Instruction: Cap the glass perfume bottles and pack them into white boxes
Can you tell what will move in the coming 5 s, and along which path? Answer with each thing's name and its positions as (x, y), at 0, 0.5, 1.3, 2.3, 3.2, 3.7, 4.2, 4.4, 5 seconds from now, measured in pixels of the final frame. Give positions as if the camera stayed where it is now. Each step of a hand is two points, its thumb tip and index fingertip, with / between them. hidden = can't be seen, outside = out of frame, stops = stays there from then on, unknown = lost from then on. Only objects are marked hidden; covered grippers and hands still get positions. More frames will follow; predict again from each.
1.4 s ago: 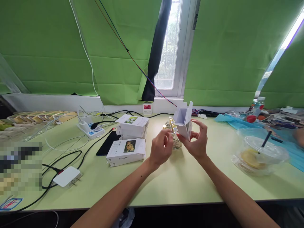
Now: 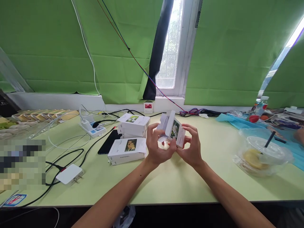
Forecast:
white perfume box with white flower picture: (174, 130) (170, 131) (166, 129) (160, 126) (162, 125) (160, 124) (161, 124) (162, 125) (166, 130)
clear glass perfume bottle with silver cap: hidden hidden (176, 137) (186, 141) (185, 135) (185, 134) (183, 128) stops
left hand: (171, 138)/(166, 136) (166, 131)/(163, 133) (165, 131)/(162, 132) (162, 127)/(159, 130) (163, 128)/(161, 130) (162, 127)/(159, 129) (162, 128)/(160, 129) (163, 128)/(160, 130) (166, 130)/(163, 130)
right hand: (171, 143)/(182, 128) (185, 133)/(185, 127) (176, 134)/(175, 133) (187, 132)/(186, 130) (185, 133)/(184, 125) (187, 137)/(187, 126) (185, 137)/(185, 126) (183, 135)/(182, 125) (176, 138)/(175, 128)

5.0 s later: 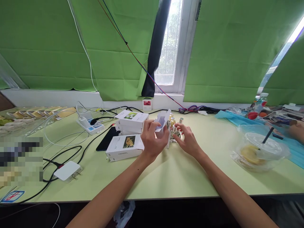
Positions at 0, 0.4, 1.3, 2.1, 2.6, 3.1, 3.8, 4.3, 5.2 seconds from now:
white perfume box with white flower picture: (164, 127) (164, 127) (167, 131) (178, 143) (174, 145) (170, 153) (171, 153) (172, 152) (173, 152)
glass perfume bottle with green label and silver cap: (176, 134) (176, 136) (179, 134) (190, 128) (189, 129) (189, 129) (182, 133) stops
left hand: (164, 126)/(161, 127) (164, 126)/(162, 126) (168, 128)/(166, 127) (176, 131)/(176, 130) (172, 136)/(177, 134) (172, 142)/(177, 144) (174, 143)/(179, 144) (173, 142)/(179, 142) (176, 141)/(180, 142)
right hand: (175, 135)/(174, 125) (173, 136)/(173, 129) (178, 130)/(181, 123) (188, 124)/(193, 120) (190, 123)/(196, 120) (192, 122)/(197, 119) (183, 125)/(187, 123) (182, 125)/(187, 124) (181, 125)/(185, 124)

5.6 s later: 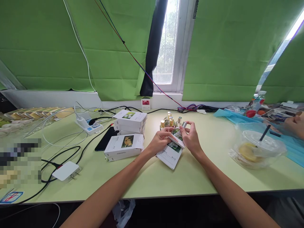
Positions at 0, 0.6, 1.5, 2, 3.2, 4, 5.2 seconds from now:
white perfume box with white flower picture: (172, 151) (173, 151) (176, 149) (178, 145) (173, 144) (171, 141) (174, 141)
left hand: (172, 141)/(178, 141) (176, 140)/(180, 140) (175, 139)/(178, 133) (184, 145)/(179, 128) (175, 154)/(173, 137) (172, 150)/(172, 134) (178, 148)/(175, 131)
right hand: (180, 125)/(184, 123) (181, 124)/(186, 123) (185, 123)/(192, 122) (187, 123)/(194, 121) (179, 128)/(184, 127) (175, 129)/(181, 126) (179, 127)/(183, 128)

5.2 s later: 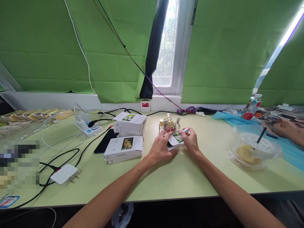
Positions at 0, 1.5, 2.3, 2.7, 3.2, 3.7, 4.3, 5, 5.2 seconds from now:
right hand: (179, 130)/(183, 130) (179, 130)/(180, 133) (182, 129)/(180, 136) (182, 130)/(181, 136) stops

